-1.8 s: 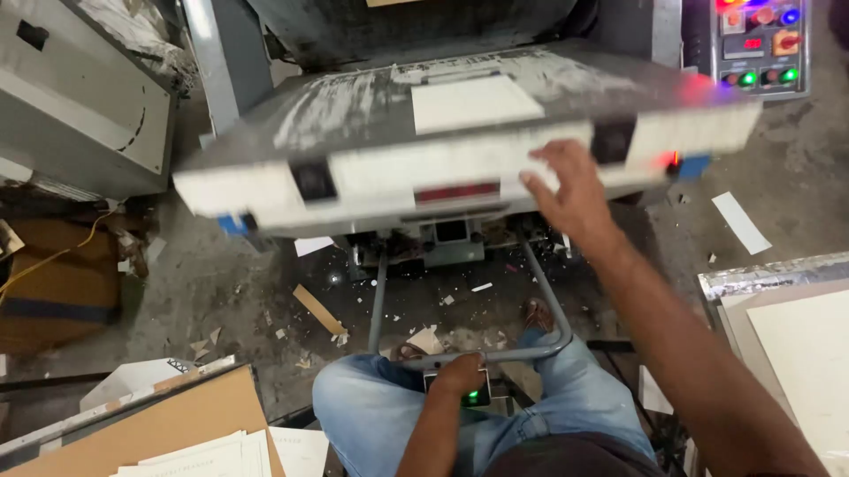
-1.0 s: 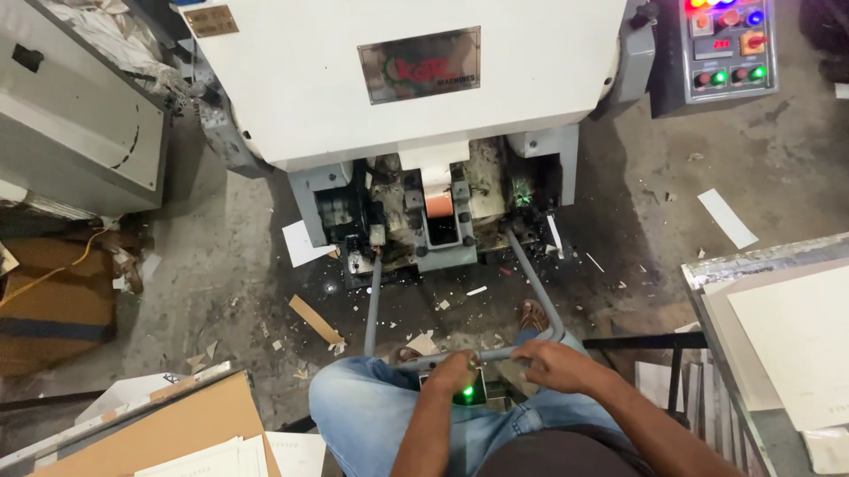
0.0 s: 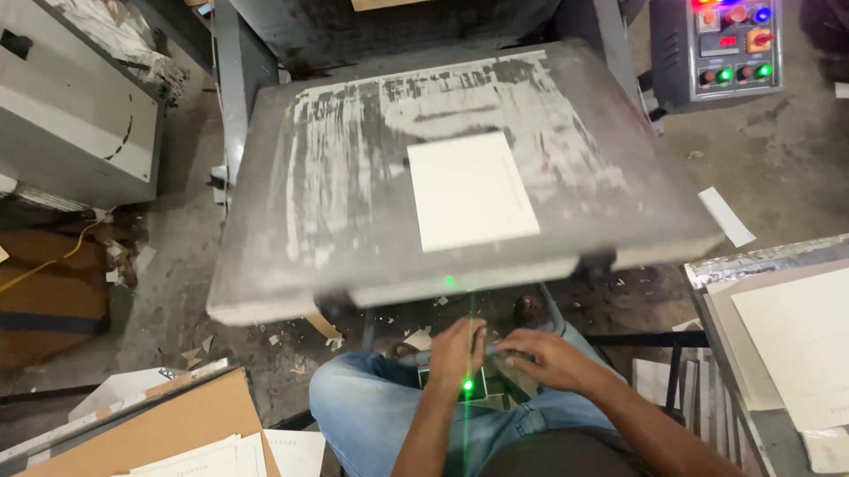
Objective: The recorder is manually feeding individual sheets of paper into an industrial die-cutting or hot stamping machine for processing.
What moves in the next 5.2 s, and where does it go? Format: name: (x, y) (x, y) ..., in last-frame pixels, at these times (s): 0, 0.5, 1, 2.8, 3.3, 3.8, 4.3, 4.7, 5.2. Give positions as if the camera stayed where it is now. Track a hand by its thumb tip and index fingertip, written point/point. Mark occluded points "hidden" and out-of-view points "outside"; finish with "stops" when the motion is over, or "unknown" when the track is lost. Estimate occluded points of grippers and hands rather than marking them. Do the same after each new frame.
cream printed planner sheet: (471, 189) (471, 189) (477, 226) (197, 454) stops
cream printed planner sheet: (801, 342) (801, 342) (801, 342) (812, 332) (823, 338) (789, 224) (489, 283) (502, 280) (501, 250)
left hand: (480, 336)/(482, 325) (443, 321)/(438, 283) (441, 321)/(437, 285) unknown
right hand: (510, 361)/(498, 350) (549, 264)/(550, 258) (531, 251)/(529, 255) (767, 367)/(817, 342) (794, 371)/(801, 356) (777, 306)/(775, 301) (545, 337)/(530, 321) (549, 310)/(549, 298) (561, 266)/(553, 255)

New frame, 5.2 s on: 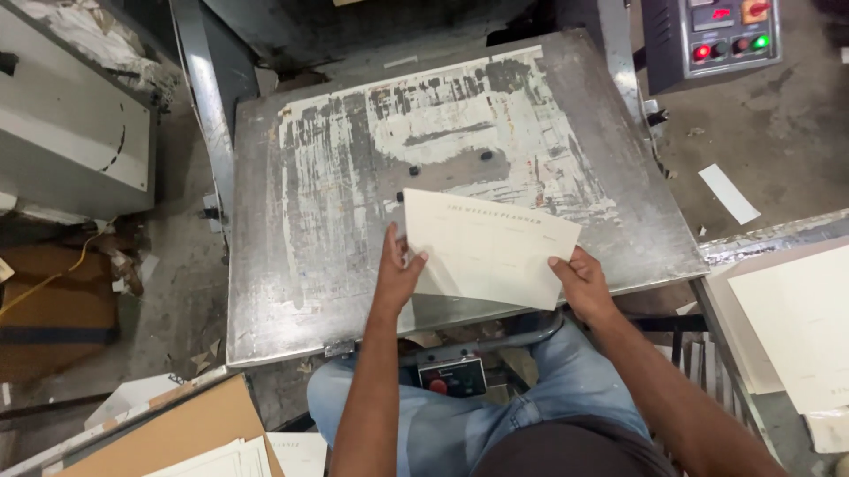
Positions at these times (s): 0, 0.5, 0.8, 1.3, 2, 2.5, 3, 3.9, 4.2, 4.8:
cream printed planner sheet: (488, 249) (484, 251) (485, 253) (481, 255) (498, 237) (474, 235) (465, 227) stops
left hand: (422, 255)/(401, 230) (422, 278)/(418, 263) (423, 284)/(424, 275) (422, 285)/(423, 277) (439, 306)/(426, 288) (441, 300)/(426, 282) (429, 290)/(418, 271) (429, 296)/(418, 274) (428, 295)/(417, 277) (476, 370)/(477, 365)
right hand: (553, 260)/(545, 249) (544, 254)/(540, 239) (551, 253)/(548, 234) (566, 238)/(558, 225) (568, 255)/(561, 253) (536, 264)/(533, 263) (518, 283)/(520, 247) stops

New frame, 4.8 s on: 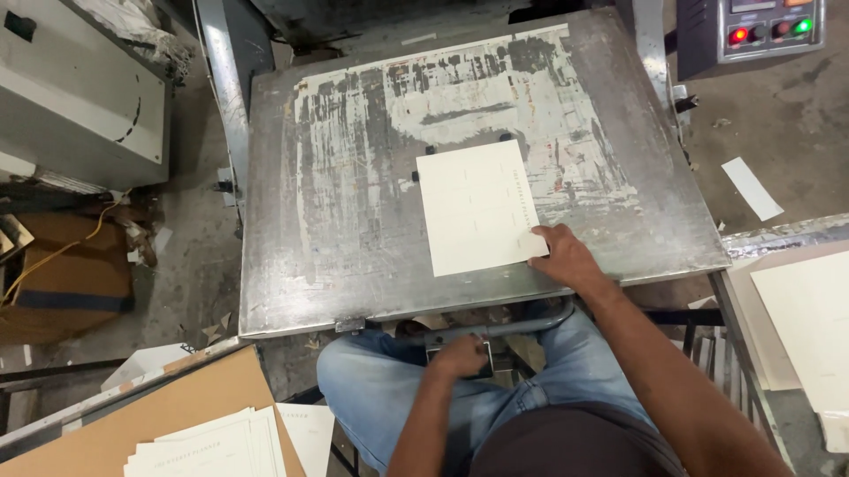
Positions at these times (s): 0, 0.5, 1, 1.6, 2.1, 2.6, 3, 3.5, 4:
cream printed planner sheet: (479, 208) (479, 210) (473, 185) hidden hidden hidden (472, 129) (472, 129) (473, 211)
left hand: (481, 355)/(481, 349) (490, 375)/(480, 360) (485, 366)/(479, 351) (483, 349)/(486, 340) (482, 346)/(484, 337) (484, 342)/(485, 337) (485, 342)/(488, 332) (447, 309)/(439, 273) (439, 311)/(434, 274)
right hand: (530, 263)/(536, 228) (526, 263)/(538, 231) (510, 221)/(533, 199) (526, 318)/(516, 298) (528, 351)/(513, 328) (518, 358)/(505, 334) (515, 357)/(502, 335) (559, 259)/(559, 248) (534, 232)/(537, 245)

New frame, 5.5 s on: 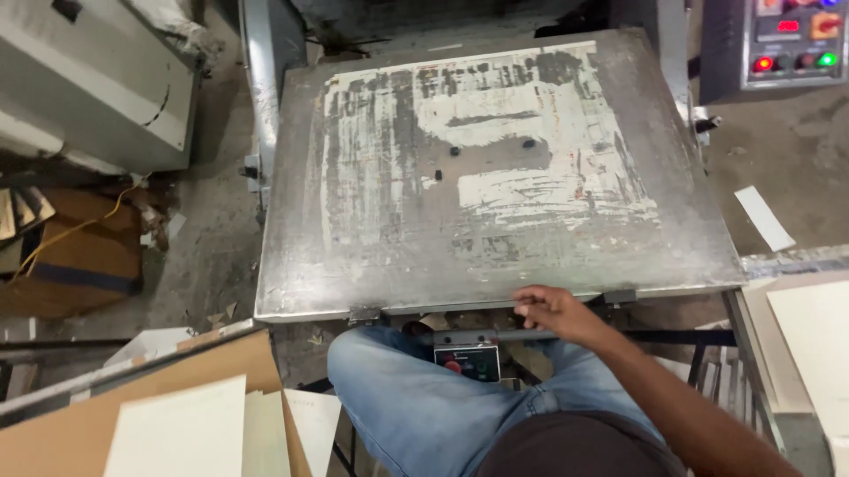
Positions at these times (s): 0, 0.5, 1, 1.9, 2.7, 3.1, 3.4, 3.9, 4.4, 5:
cream printed planner sheet: (816, 358) (816, 358) outside outside (522, 259) (519, 265) (529, 239) (524, 226) stops
right hand: (521, 310)/(514, 299) (744, 306)/(744, 293) (768, 352)/(833, 325) (827, 355)/(843, 342) (563, 320)/(549, 299) (573, 294)/(574, 280) (586, 264)/(581, 250) (586, 242)/(580, 228) (580, 243)/(578, 224) (605, 220)/(598, 204)

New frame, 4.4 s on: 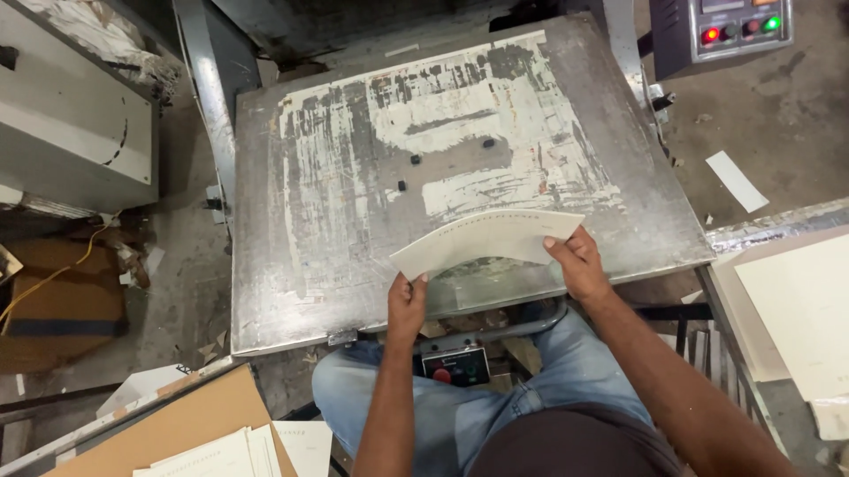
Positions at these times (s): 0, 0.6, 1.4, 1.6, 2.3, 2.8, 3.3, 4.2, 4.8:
cream printed planner sheet: (486, 240) (487, 243) (489, 223) (481, 222) (469, 217) stops
left hand: (425, 277)/(425, 264) (425, 278)/(426, 269) (459, 289)/(451, 280) (450, 289)/(442, 275) (435, 289)/(425, 263) (434, 288)/(423, 264) (432, 288)/(422, 266) (427, 293)/(412, 273) (481, 380)/(475, 360)
right hand: (549, 242)/(545, 222) (566, 220)/(557, 205) (556, 247)/(552, 245) (545, 248)/(541, 246) (526, 270)/(525, 233) stops

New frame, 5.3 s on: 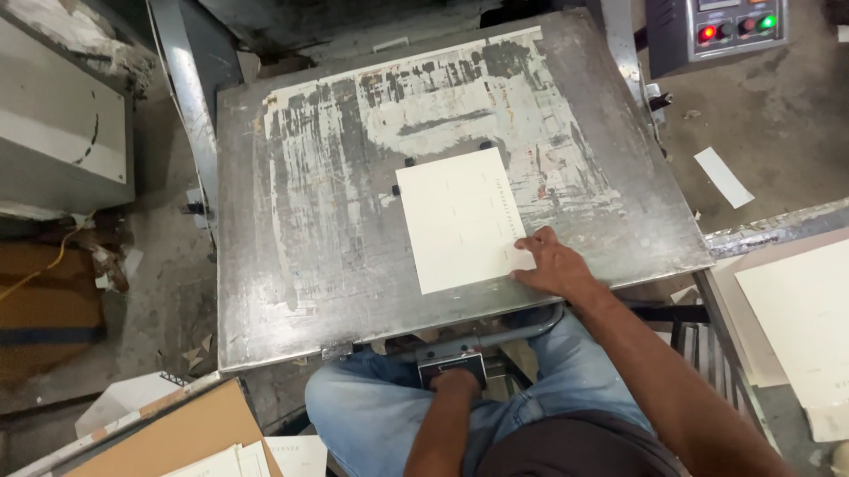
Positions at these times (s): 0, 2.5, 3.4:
cream printed planner sheet: (463, 220) (457, 118) (464, 218)
left hand: (481, 393)/(468, 382) outside/(506, 460) (441, 310)/(422, 278)
right hand: (517, 278)/(521, 244) (512, 347)/(502, 329) (527, 229)/(531, 243)

